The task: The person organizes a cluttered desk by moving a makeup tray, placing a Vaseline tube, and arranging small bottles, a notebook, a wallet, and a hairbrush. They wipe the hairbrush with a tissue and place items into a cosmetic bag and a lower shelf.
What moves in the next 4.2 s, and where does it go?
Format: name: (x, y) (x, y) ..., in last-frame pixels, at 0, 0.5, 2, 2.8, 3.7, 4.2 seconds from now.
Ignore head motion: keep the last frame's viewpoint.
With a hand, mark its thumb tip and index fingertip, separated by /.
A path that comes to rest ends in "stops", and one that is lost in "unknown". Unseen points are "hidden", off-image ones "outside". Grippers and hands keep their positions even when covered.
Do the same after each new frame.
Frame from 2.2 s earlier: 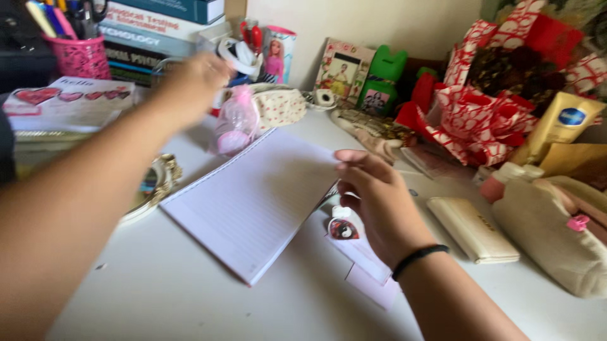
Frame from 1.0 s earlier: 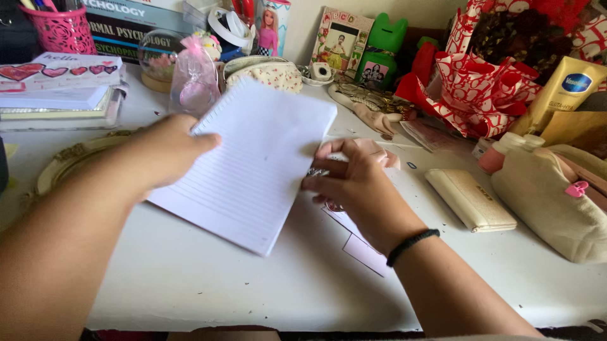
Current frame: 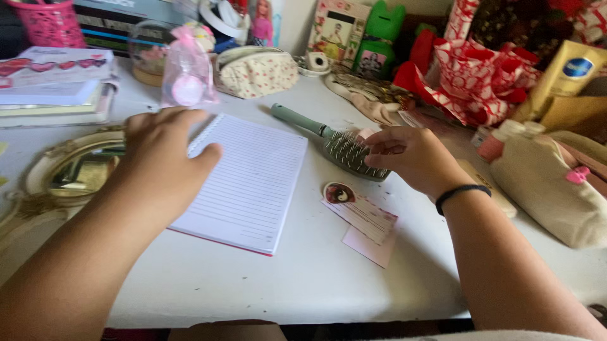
spiral lined notebook: (242, 185) (258, 196) stops
white paper receipt: hidden (394, 152) (461, 136) (296, 111) (6, 141) outside
left hand: (219, 153)/(208, 116) (375, 142)/(376, 127) (469, 149)/(457, 150) (289, 110)/(282, 87) outside outside
right hand: (369, 164)/(367, 145) (414, 165)/(410, 162) (510, 158)/(488, 155) (372, 118)/(348, 110) (76, 161)/(76, 144) (15, 165)/(25, 152)

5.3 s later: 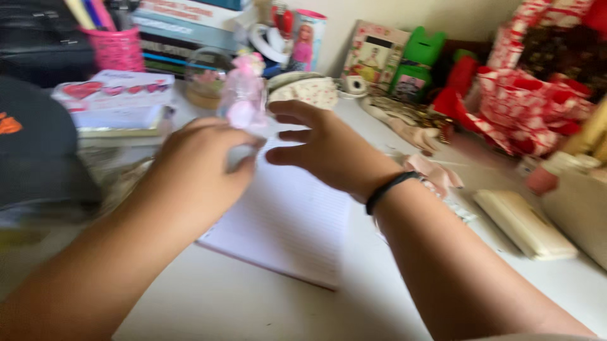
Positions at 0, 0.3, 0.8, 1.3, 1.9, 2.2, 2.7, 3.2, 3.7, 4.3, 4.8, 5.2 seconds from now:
green hairbrush: (425, 195) (425, 195) (425, 195) (425, 195) (425, 195) (425, 195) (425, 195) (425, 195) (445, 196) (479, 133) (551, 159) (462, 140)
pink satin cloth: (434, 175) (434, 175) (434, 175) (444, 168) (448, 178) (460, 193) stops
beige fabric strip: (403, 128) (409, 136) (418, 147) (394, 157) (416, 154) (417, 164) (419, 165) (430, 168) (444, 170) stops
crumpled white tissue: hidden hidden hidden hidden (457, 121) (457, 121) (435, 129) (441, 151) (511, 216) (523, 226) (520, 219) (520, 219)
left hand: (251, 164)/(253, 144) (372, 153)/(374, 141) (411, 145)/(405, 139) (405, 142)/(408, 128) (410, 154)/(406, 155) (397, 156)/(402, 157) (399, 166)/(401, 163) (401, 185)/(404, 179) (405, 190)/(422, 176) (411, 164)/(399, 164) (543, 135)/(505, 134) (435, 96)/(463, 112)
right hand: (268, 159)/(271, 108) (391, 160)/(396, 133) (479, 189)/(477, 177) (448, 187)/(446, 168) (464, 178)/(455, 182) (465, 156)/(458, 158) (431, 135)/(423, 136) (447, 152)/(445, 145) (520, 210)/(507, 209) (549, 214)/(535, 200) (497, 184)/(474, 185) (449, 207)/(462, 193)

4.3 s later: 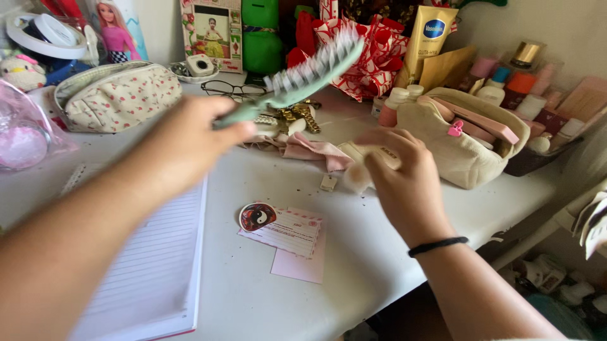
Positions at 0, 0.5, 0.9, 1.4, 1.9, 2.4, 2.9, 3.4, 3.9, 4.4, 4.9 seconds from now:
green hairbrush: (294, 83) (347, 96) (273, 97) (276, 84) (286, 81) (269, 101) (319, 98) (170, 127) (206, 136) (237, 142) (222, 147)
left hand: (239, 138)/(233, 141) (327, 72)/(310, 79) (225, 52)/(267, 64) (217, 52)/(224, 61) (254, 55)/(288, 65) (228, 83)/(225, 81) outside outside (16, 120)/(3, 101) outside (42, 109)/outside
right hand: (370, 151)/(359, 140) (311, 138)/(299, 143) (288, 173)/(298, 154) (277, 154)/(287, 168) (299, 153)/(305, 128) (287, 162)/(292, 158) (310, 121)/(300, 128) (195, 142)/(191, 161) (239, 150)/(231, 165) (266, 152)/(260, 165) (249, 159)/(241, 172)

